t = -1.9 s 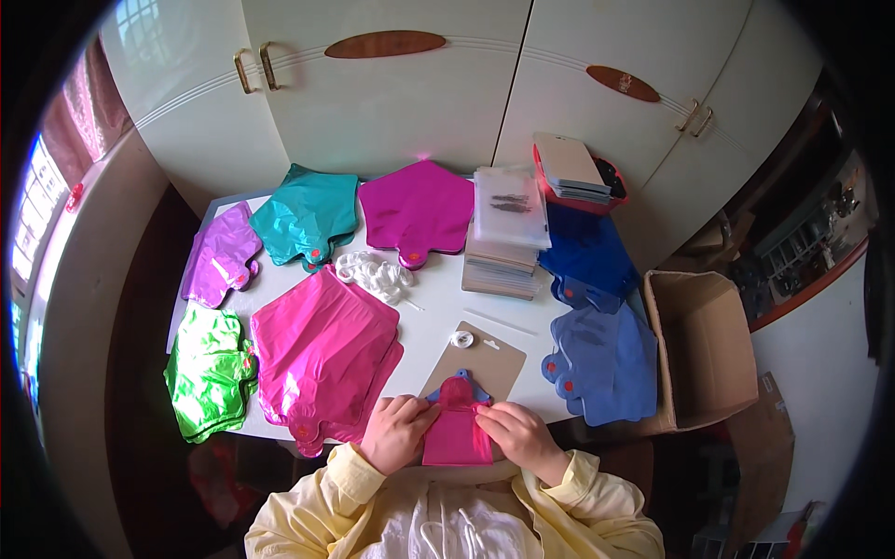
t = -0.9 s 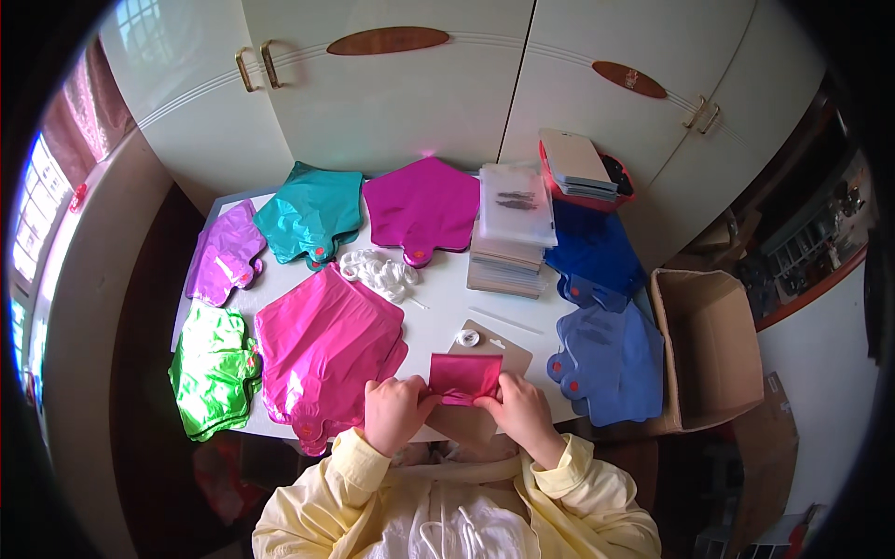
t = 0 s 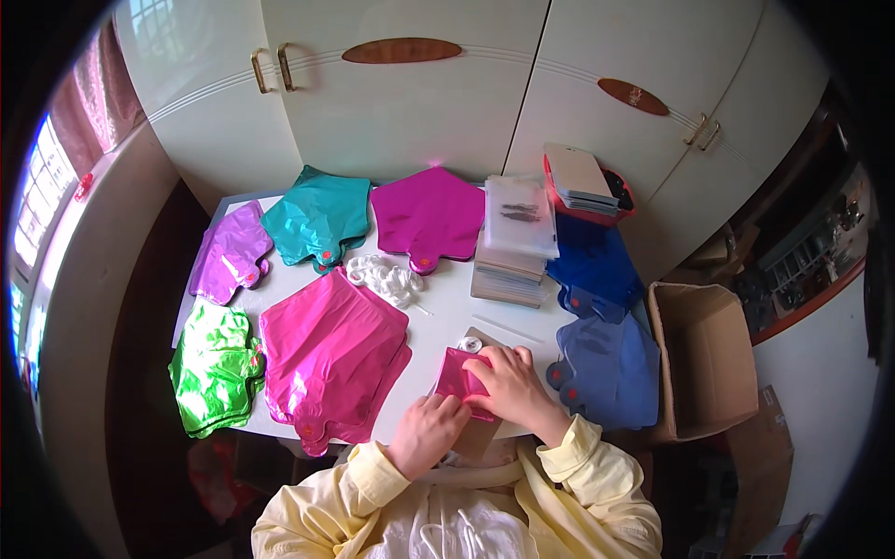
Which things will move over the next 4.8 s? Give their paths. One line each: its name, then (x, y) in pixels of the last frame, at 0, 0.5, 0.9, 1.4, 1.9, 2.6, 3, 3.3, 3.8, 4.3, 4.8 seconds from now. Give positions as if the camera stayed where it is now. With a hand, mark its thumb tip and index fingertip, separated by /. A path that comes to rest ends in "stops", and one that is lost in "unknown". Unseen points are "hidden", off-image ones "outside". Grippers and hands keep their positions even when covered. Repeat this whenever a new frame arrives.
folded pink foil balloon: (463, 382) (461, 400) (466, 395) (472, 397) (473, 395) (475, 395) (471, 395) (475, 391) (471, 395) (451, 403) (450, 403)
cardboard backing card with blue flap: (475, 391) (468, 396) (472, 393) (472, 391) (474, 390) (477, 388) (475, 386) (478, 384) (474, 386) (455, 392) (454, 391)
left hand: (454, 423)/(456, 413) (444, 465)/(447, 437) (456, 470)/(469, 436) (455, 475)/(477, 439) (460, 474)/(479, 438) (462, 472)/(480, 438) (451, 444)/(472, 423) (458, 434)/(471, 415) (462, 437)/(472, 420) (449, 444)/(457, 430) (448, 442)/(454, 431)
right hand: (470, 401)/(468, 363) (464, 419)/(477, 382) (476, 410)/(478, 386) (491, 396)/(481, 374) (475, 353)/(469, 342) (474, 388)/(465, 389) (474, 383)/(494, 358) (473, 378)/(496, 341) (522, 244)/(525, 234) (523, 249)/(522, 249) (523, 251)/(522, 250)

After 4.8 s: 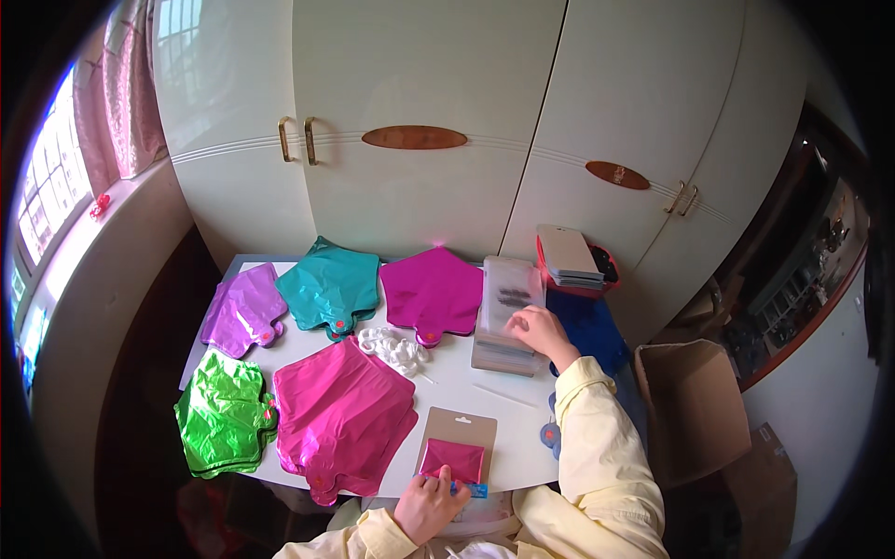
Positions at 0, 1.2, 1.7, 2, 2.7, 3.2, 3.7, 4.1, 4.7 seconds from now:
folded pink foil balloon: (453, 461) (436, 443) (453, 471) (452, 472) (456, 460) (454, 452) (473, 445) (468, 432) (468, 434)
cardboard backing card with blue flap: (456, 451) (441, 432) (459, 463) (456, 464) (460, 454) (466, 442) (476, 440) (473, 423) (473, 424)
clear plastic bag: (512, 302) (509, 400) (504, 412) (491, 408) (481, 407) (476, 414) (481, 417) (475, 402) (474, 404)
left hand: (451, 496)/(457, 486) (436, 479)/(441, 464) (434, 505)/(446, 499) (435, 504)/(447, 497) (444, 497)/(458, 487) (447, 485)/(461, 474) (453, 480)/(469, 468) (452, 470)/(466, 454) (455, 475)/(471, 458)
right hand: (519, 326)/(518, 325) (517, 432)/(517, 430) (485, 428)/(487, 426) (477, 436)/(480, 438) (474, 444)/(476, 447) (466, 436)/(468, 439) (517, 439)/(493, 423) (491, 460)/(479, 449) (475, 454)/(476, 445)

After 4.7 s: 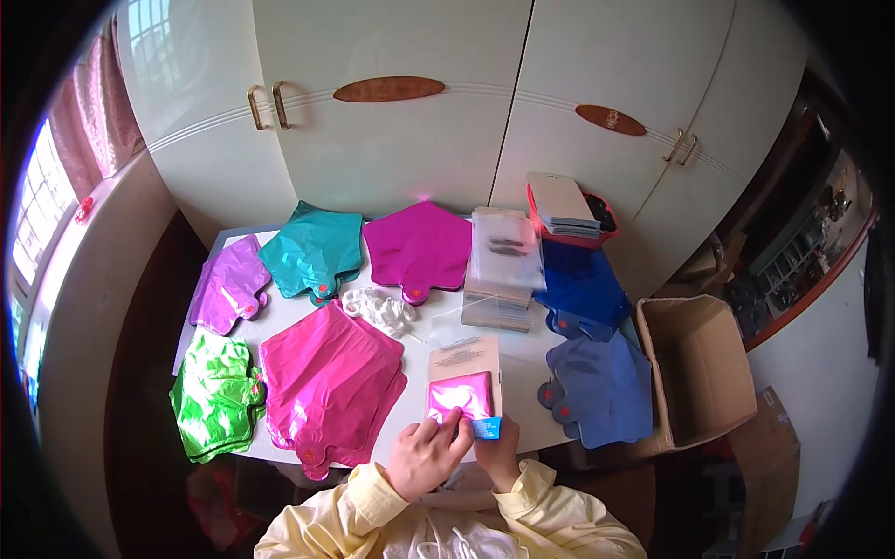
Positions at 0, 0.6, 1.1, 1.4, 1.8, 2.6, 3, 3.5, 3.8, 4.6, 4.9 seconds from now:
folded pink foil balloon: (460, 397) (457, 389) (454, 399) (454, 392) (455, 391) (435, 382) (440, 381) (452, 386) (446, 392) (440, 446) (438, 450)
cardboard backing card with blue flap: (464, 386) (458, 373) (456, 382) (455, 375) (456, 372) (433, 367) (439, 367) (455, 369) (449, 374) (457, 442) (454, 447)
clear plastic bag: (464, 363) (459, 367) (456, 377) (455, 371) (455, 368) (433, 365) (439, 366) (455, 368) (449, 373) (455, 442) (452, 447)
left hand: (448, 441)/(463, 423) (445, 441)/(458, 424) (415, 423)/(422, 425) (418, 420)/(428, 426) (419, 421)/(425, 422) (416, 416)/(413, 417) (431, 422)/(424, 408) (433, 428)/(422, 416) (440, 435)/(445, 430) (402, 460)/(396, 450) (400, 458)/(397, 448)
right hand: (469, 417)/(470, 408) (479, 427)/(467, 418) (478, 431)/(468, 425) (482, 425)/(474, 424) (486, 422)/(481, 425) (473, 427)/(486, 397) (476, 427)/(488, 411) (472, 429)/(474, 432) (465, 435)/(468, 439) (547, 424)/(525, 416) (523, 441)/(513, 434)

